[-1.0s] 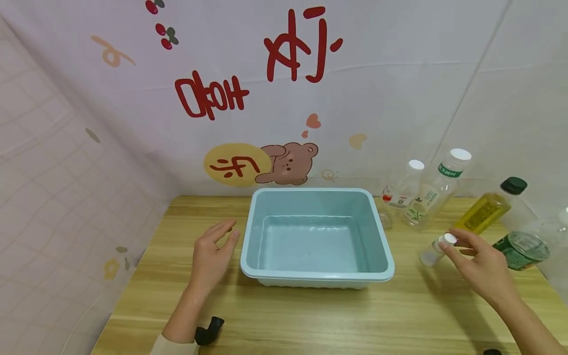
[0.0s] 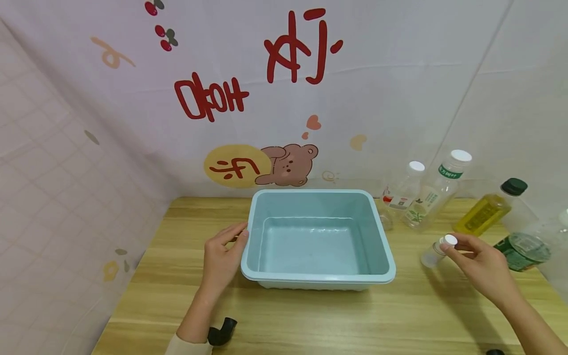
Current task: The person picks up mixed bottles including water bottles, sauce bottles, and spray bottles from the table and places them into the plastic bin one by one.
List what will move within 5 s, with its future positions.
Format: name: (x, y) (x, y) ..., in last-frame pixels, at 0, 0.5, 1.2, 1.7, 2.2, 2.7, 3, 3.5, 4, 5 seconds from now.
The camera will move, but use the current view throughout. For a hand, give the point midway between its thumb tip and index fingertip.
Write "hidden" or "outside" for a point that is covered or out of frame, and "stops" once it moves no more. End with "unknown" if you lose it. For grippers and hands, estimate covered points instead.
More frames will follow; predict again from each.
small translucent bottle with white cap: (438, 251) (437, 251) (438, 238) (436, 226) (429, 219) (416, 207) (406, 199) (386, 190) (365, 182) (318, 174)
right hand: (447, 243) (447, 242) (448, 230) (448, 219) (441, 208) (426, 196) (416, 187) (395, 176) (369, 168) (318, 159)

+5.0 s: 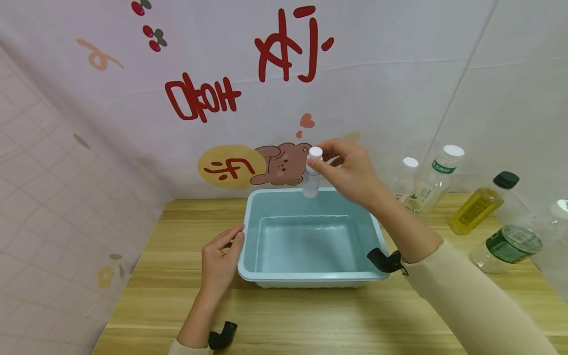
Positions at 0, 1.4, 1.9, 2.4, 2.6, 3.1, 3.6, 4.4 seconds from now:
small translucent bottle with white cap: (312, 173) (279, 196) (272, 206) (274, 220) stops
right hand: (312, 158) (275, 190) (268, 201) (272, 216) (274, 219) (275, 220) (275, 220) (275, 206)

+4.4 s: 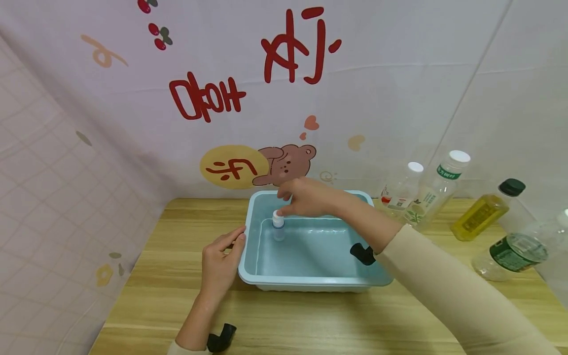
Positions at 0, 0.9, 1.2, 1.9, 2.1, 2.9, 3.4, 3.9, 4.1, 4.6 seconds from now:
right hand: (278, 208) (313, 195) (330, 194) (373, 184) (385, 178) (412, 163) (414, 165) (413, 169) stops

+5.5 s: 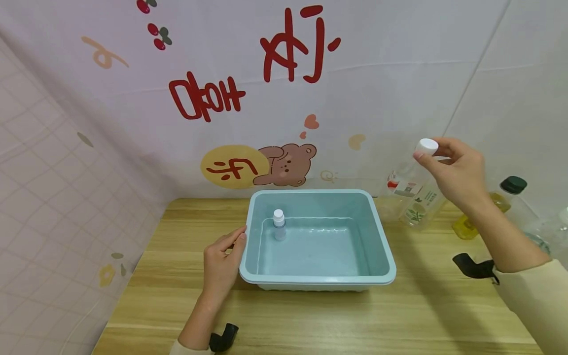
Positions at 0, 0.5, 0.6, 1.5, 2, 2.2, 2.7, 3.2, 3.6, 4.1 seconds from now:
clear water bottle with red and white label: (406, 182) (411, 169) (412, 167) (402, 156) (383, 154) (373, 158) (347, 167) (327, 175) (316, 184) (313, 198)
right hand: (423, 151) (429, 133) (431, 128) (421, 112) (401, 109) (389, 111) (361, 121) (334, 138) (317, 153) (308, 173)

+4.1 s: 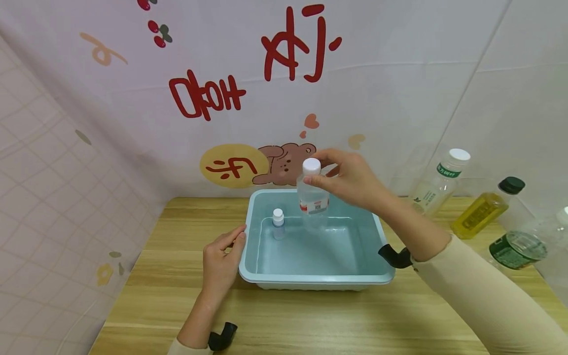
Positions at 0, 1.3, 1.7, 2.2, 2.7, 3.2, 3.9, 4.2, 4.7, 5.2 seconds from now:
clear water bottle with red and white label: (313, 197) (306, 214) stops
right hand: (308, 173) (303, 195) (304, 195) (307, 194) (311, 191) (323, 181) (364, 164) (384, 162) (419, 152) (446, 145)

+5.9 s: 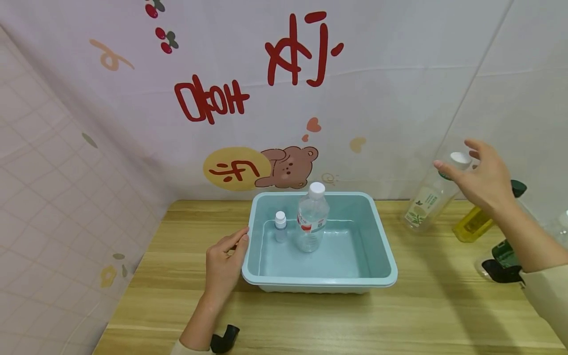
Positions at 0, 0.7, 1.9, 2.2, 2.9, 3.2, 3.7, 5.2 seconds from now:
clear tea bottle with green neck label: (437, 193) (437, 193) (437, 189) (441, 184) (438, 178) (436, 171) (430, 162) (400, 154)
right hand: (457, 151) (457, 159) (462, 160) (466, 154) (466, 144) (463, 136) (456, 124) (419, 111)

